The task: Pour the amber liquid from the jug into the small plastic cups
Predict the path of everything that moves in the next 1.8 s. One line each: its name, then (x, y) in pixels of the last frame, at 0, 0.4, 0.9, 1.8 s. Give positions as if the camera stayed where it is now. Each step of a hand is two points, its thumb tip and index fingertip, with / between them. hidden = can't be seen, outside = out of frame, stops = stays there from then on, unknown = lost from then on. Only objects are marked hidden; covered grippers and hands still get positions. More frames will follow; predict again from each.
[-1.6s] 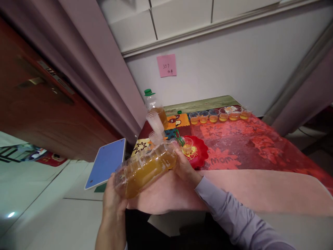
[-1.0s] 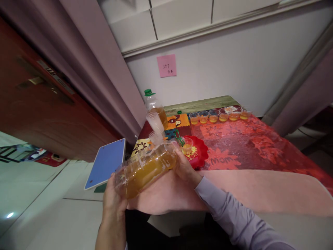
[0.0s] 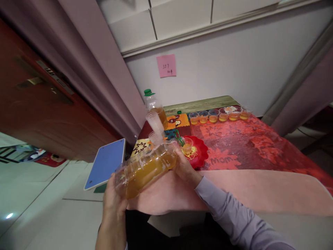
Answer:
left hand: (117, 171)/(123, 170) (117, 170)/(123, 169) (128, 171)/(133, 167) (133, 186)/(129, 173)
right hand: (173, 147)/(165, 146) (173, 147)/(165, 146) (174, 146)/(171, 141) (170, 146)/(172, 133)

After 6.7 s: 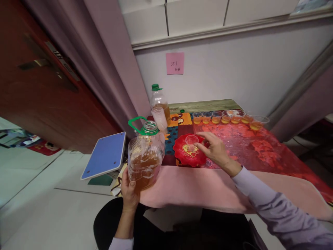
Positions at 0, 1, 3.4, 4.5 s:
right hand: (194, 144)/(193, 137) (177, 144)/(168, 141) (181, 138)/(168, 138) (180, 139)/(170, 137)

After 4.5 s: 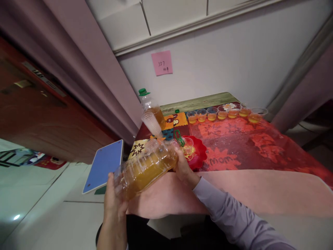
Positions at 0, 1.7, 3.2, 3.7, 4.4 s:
left hand: (115, 172)/(124, 171) (115, 173)/(124, 173) (116, 174)/(125, 172) (118, 180)/(132, 172) (131, 196)/(122, 180)
right hand: (173, 145)/(163, 144) (173, 145)/(163, 145) (174, 145)/(163, 146) (166, 150)/(162, 149) (153, 157)/(159, 138)

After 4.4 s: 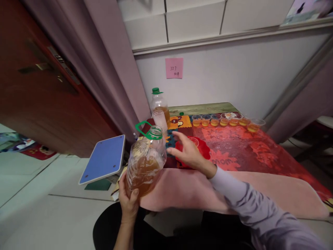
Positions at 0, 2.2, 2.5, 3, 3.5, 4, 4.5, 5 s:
small clear plastic cup: (193, 144) (242, 124) stops
small clear plastic cup: hidden hidden hidden hidden hidden (165, 130) (190, 146) (191, 148)
right hand: (165, 149)/(169, 133) (235, 121)/(243, 121) (232, 117)/(240, 114) (164, 143)/(159, 139) (162, 139)/(162, 141) (169, 129)/(169, 131) (194, 148)/(192, 150) (190, 147)/(190, 139)

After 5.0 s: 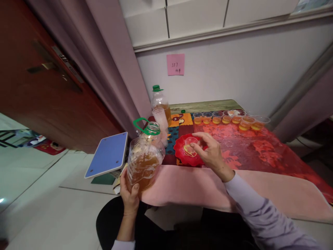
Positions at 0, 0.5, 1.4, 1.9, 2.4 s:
clear plastic jug with green handle: (145, 159) (151, 160) (147, 168) (150, 164) (149, 164)
left hand: (137, 181)/(126, 168) (138, 179)/(125, 165) (114, 170)/(122, 167) (119, 164)/(125, 162) (120, 161)/(126, 161)
right hand: (189, 144)/(189, 137) (171, 143)/(166, 138) (176, 146)/(170, 142) (179, 144)/(172, 144) unknown

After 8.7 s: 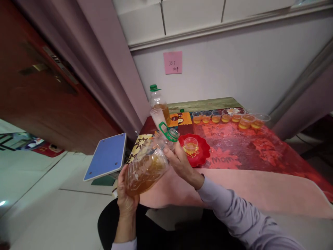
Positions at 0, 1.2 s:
clear plastic jug with green handle: (149, 165) (139, 164)
left hand: (123, 180)/(127, 167) (131, 181)/(124, 171)
right hand: (163, 147)/(163, 140) (189, 146)/(189, 136)

